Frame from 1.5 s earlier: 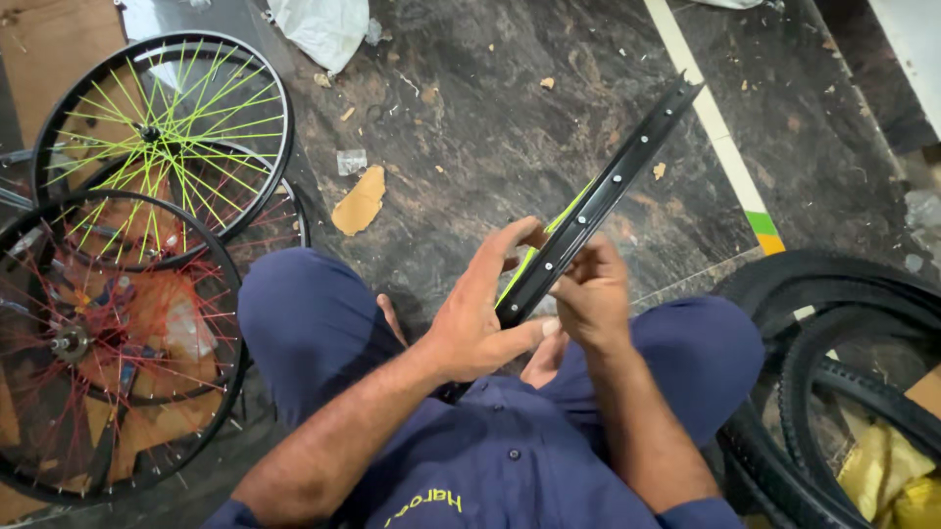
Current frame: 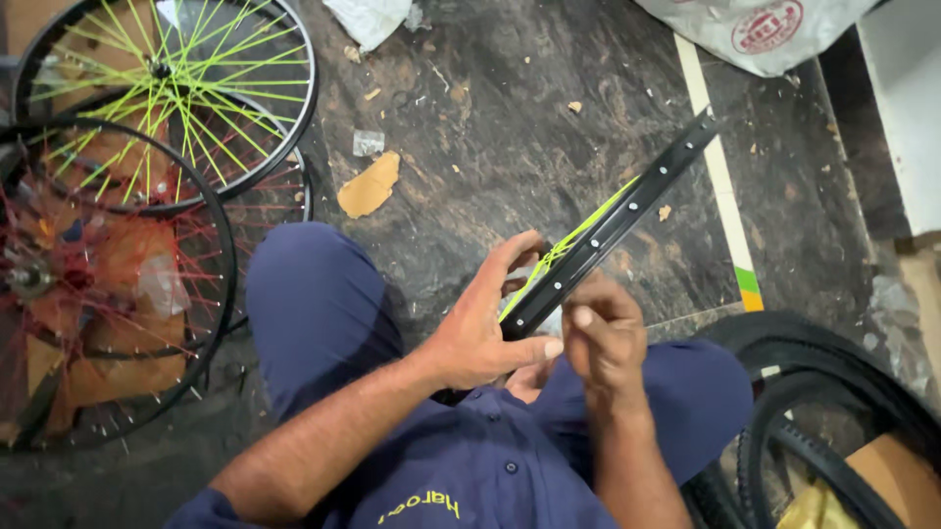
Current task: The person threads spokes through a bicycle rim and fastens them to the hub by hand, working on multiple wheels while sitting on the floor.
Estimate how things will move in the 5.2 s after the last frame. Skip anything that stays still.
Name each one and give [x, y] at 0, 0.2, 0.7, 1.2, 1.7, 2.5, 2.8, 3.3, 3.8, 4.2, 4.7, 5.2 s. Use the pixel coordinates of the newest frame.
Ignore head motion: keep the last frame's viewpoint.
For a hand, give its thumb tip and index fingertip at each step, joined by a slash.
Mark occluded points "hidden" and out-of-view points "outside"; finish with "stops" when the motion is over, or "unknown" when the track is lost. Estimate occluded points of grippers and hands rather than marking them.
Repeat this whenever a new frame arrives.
black bicycle wheel with neon green spokes: [588, 247] [592, 245] [598, 247] [602, 241] [587, 259] [599, 249] [604, 246] [594, 242] [597, 259] [597, 260] [598, 260] [594, 275]
left hand: [555, 350]/[534, 235] [557, 350]/[536, 234] [557, 353]/[539, 239] [553, 351]/[534, 237] [592, 326]/[610, 200] [536, 347]/[540, 241] [533, 350]/[530, 240] [536, 346]/[524, 235] [541, 358]/[532, 243] [540, 358]/[535, 245] [538, 356]/[532, 246] [577, 353]/[593, 230]
right hand: [555, 309]/[568, 278] [539, 295]/[548, 262] [566, 312]/[577, 277] [545, 296]/[557, 264] [556, 314]/[564, 303] [603, 268]/[579, 267] [535, 281]/[556, 253] [555, 294]/[569, 273] [550, 291]/[571, 268] [556, 308]/[576, 267] [586, 308]/[592, 285] [557, 310]/[578, 279]

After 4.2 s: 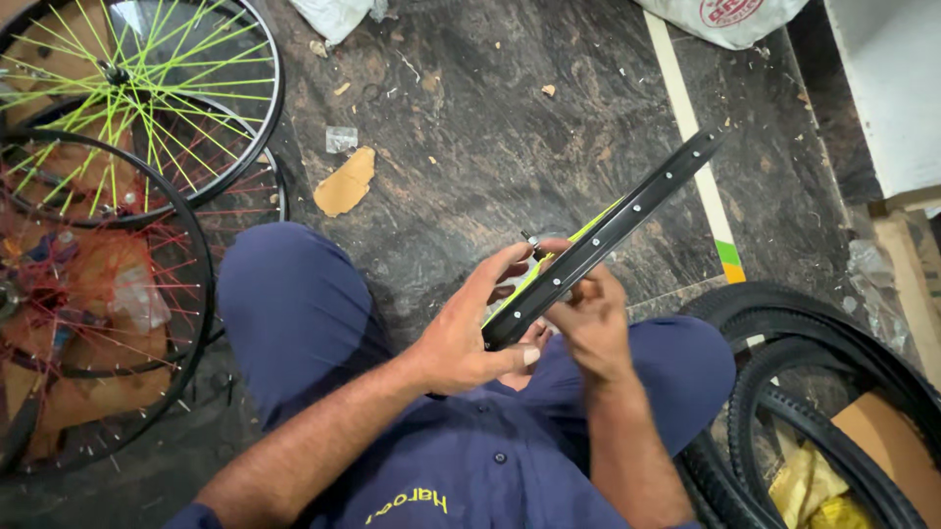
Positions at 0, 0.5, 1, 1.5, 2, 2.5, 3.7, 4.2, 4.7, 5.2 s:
left hand: [532, 356]/[520, 245] [530, 355]/[518, 246] [568, 349]/[576, 227] [567, 340]/[559, 218] [570, 338]/[563, 217] [552, 329]/[564, 230] [548, 349]/[538, 233] [541, 347]/[535, 234] [544, 351]/[537, 234] [569, 316]/[578, 199]
right hand: [545, 305]/[562, 263] [574, 303]/[578, 280] [546, 307]/[565, 275] [549, 308]/[562, 276] [565, 321]/[570, 279] [584, 290]/[593, 275] [541, 299]/[557, 263] [560, 311]/[571, 288] [542, 297]/[555, 265] [547, 303]/[556, 291]

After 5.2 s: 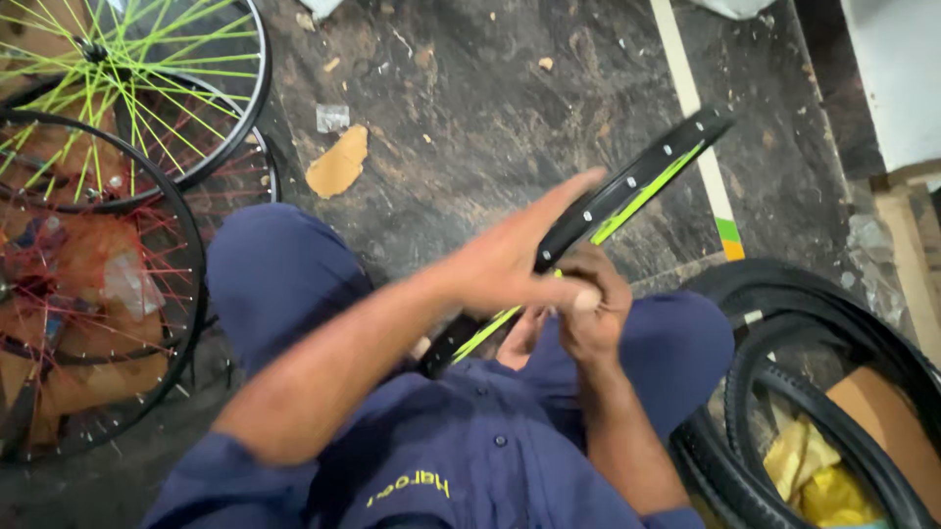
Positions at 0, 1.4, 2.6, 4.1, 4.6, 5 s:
black bicycle wheel with neon green spokes: [579, 240] [609, 247] [601, 243] stops
small silver spoke wrench: hidden hidden hidden hidden [592, 273] [607, 256]
left hand: [574, 301]/[584, 179] [543, 335]/[546, 225] [539, 333]/[539, 221] [557, 321]/[572, 213] [558, 321]/[573, 209] [562, 292]/[594, 192]
right hand: [550, 286]/[560, 273] [580, 280]/[601, 254] [571, 283]/[589, 243] [592, 278]/[601, 249] [563, 268]/[582, 235] [575, 252]/[587, 226]

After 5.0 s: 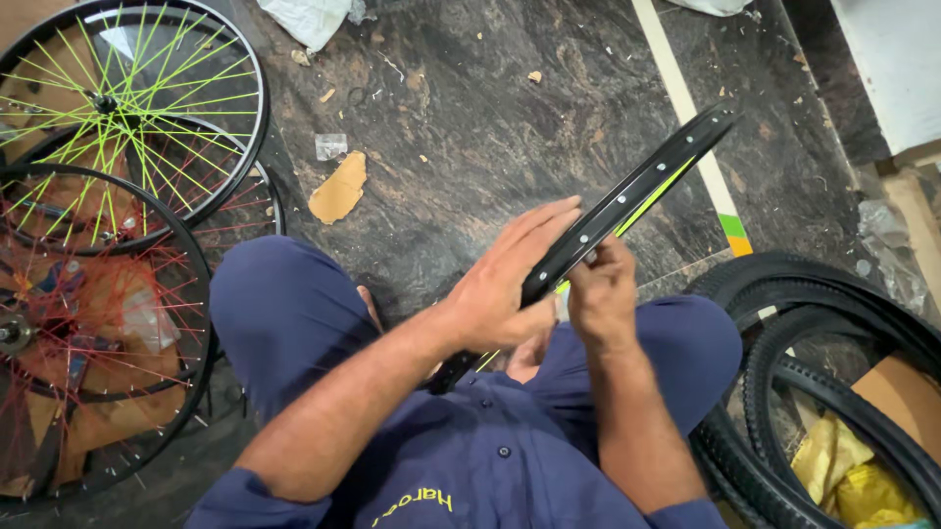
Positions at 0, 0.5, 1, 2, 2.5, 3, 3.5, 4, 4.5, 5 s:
small silver spoke wrench: [591, 257] hidden hidden hidden [579, 270] [567, 282] hidden hidden hidden hidden
left hand: [546, 297]/[563, 198] [537, 305]/[567, 219] [539, 318]/[562, 235] [555, 321]/[578, 229] [531, 311]/[544, 225] [523, 331]/[530, 228] [521, 332]/[519, 228] [528, 329]/[519, 228] [527, 323]/[513, 255] [529, 319]/[509, 262]
right hand: [560, 257]/[569, 231] [572, 277]/[587, 245] [568, 278]/[583, 253] [583, 285]/[572, 268] [572, 275]/[582, 256] [538, 277]/[552, 245] [546, 301]/[556, 260] [553, 285]/[569, 256] [539, 284]/[556, 245] [556, 280]/[574, 264]

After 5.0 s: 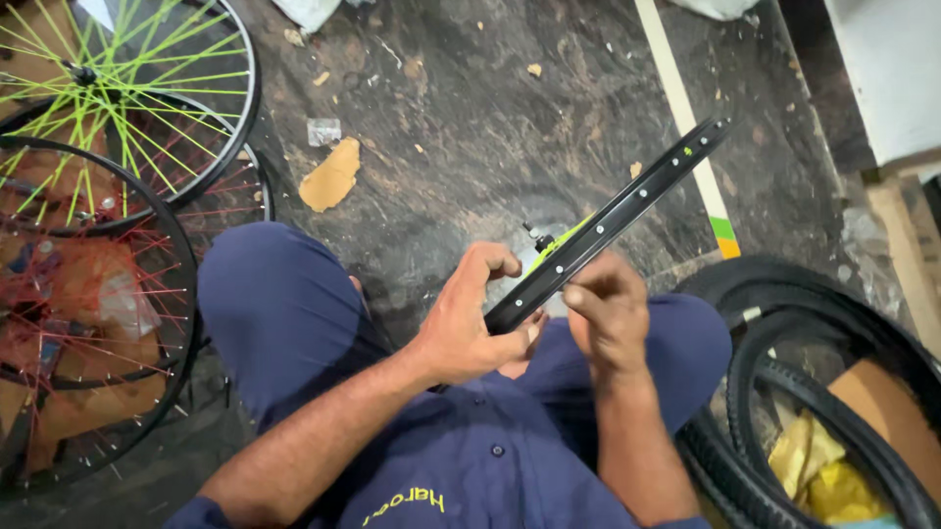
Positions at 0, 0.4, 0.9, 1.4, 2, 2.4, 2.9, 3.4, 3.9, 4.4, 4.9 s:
black bicycle wheel with neon green spokes: [585, 247] [594, 254] [583, 254] [586, 258] [589, 247] [588, 246] [591, 255] [601, 260] [602, 255] stops
small silver spoke wrench: hidden hidden [595, 261] [577, 289] [574, 291] [572, 293] [569, 295] hidden hidden hidden hidden
left hand: [528, 328]/[509, 269] [531, 334]/[518, 269] [534, 322]/[558, 232] [519, 338]/[532, 243] [532, 341]/[517, 230] [534, 340]/[515, 226] [539, 350]/[519, 232] stops
right hand: [556, 287]/[575, 271] [583, 291]/[581, 264] [595, 278]/[604, 262] [586, 290]/[580, 267] [547, 294]/[553, 256] [544, 299]/[552, 259] [568, 301]/[579, 274] [545, 291]/[564, 254] [546, 303]/[564, 260] [565, 299]/[563, 265] [574, 308]/[581, 263]

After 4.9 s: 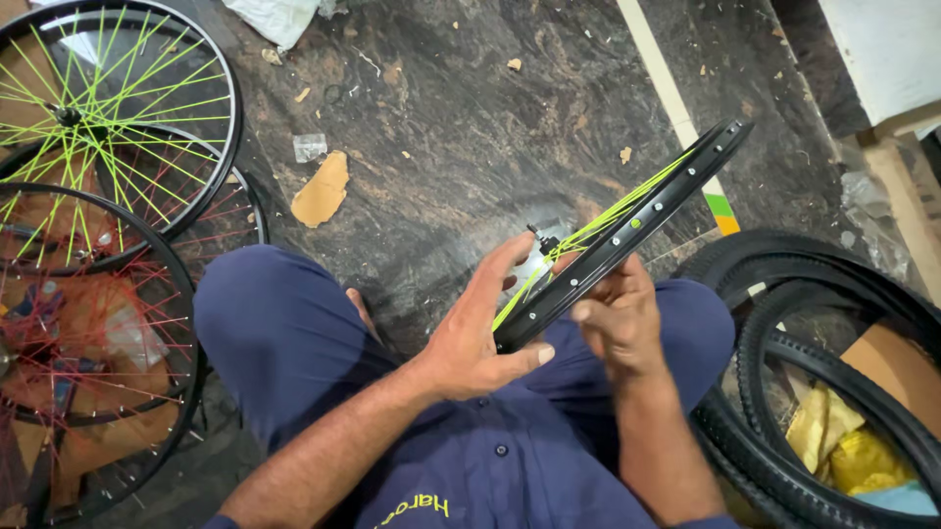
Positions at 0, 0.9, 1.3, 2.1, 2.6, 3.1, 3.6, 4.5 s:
black bicycle wheel with neon green spokes: [603, 250] [601, 251] [600, 260] [601, 261] [594, 267] [602, 261] [595, 265] [569, 191]
small silver spoke wrench: hidden hidden hidden hidden hidden [567, 311] [628, 258] [779, 357]
left hand: [545, 352]/[520, 236] [544, 354]/[517, 238] [540, 362]/[523, 246] [521, 364]/[525, 304] [553, 349]/[541, 247] [556, 346]/[537, 239] [527, 360]/[532, 300] [556, 121]/[546, 43]
right hand: [574, 306]/[579, 261] [559, 295]/[572, 256] [553, 303]/[554, 272] [602, 271]/[602, 255] [549, 292]/[567, 260] [573, 301]/[587, 260] [630, 278]/[641, 266] [780, 379]/[798, 362]

